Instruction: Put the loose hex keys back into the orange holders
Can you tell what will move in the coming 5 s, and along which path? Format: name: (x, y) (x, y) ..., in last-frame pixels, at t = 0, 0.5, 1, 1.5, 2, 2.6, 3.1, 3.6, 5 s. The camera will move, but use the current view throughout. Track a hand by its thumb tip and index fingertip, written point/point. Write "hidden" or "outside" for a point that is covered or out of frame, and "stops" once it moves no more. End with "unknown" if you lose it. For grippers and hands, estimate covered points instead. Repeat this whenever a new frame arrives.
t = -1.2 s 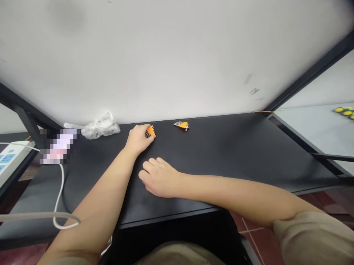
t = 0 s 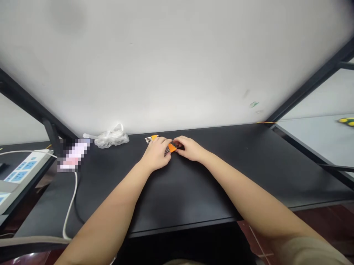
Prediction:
orange hex key holder: (172, 148) (169, 153) (158, 144) (168, 147) (162, 144) (169, 148) stops
left hand: (169, 152)/(173, 140) (171, 157)/(170, 151) (159, 149)/(161, 137) (170, 152)/(170, 141) (162, 148)/(163, 137) (171, 153)/(172, 141) (173, 155)/(174, 144) (171, 155)/(171, 143) (171, 156)/(171, 145)
right hand: (178, 150)/(174, 145) (175, 155)/(176, 155) (180, 152)/(180, 152) (176, 151)/(174, 149) (185, 148)/(186, 148) (174, 149)/(170, 142) (173, 145)/(177, 149) (175, 142)/(179, 149) (177, 137)/(179, 144)

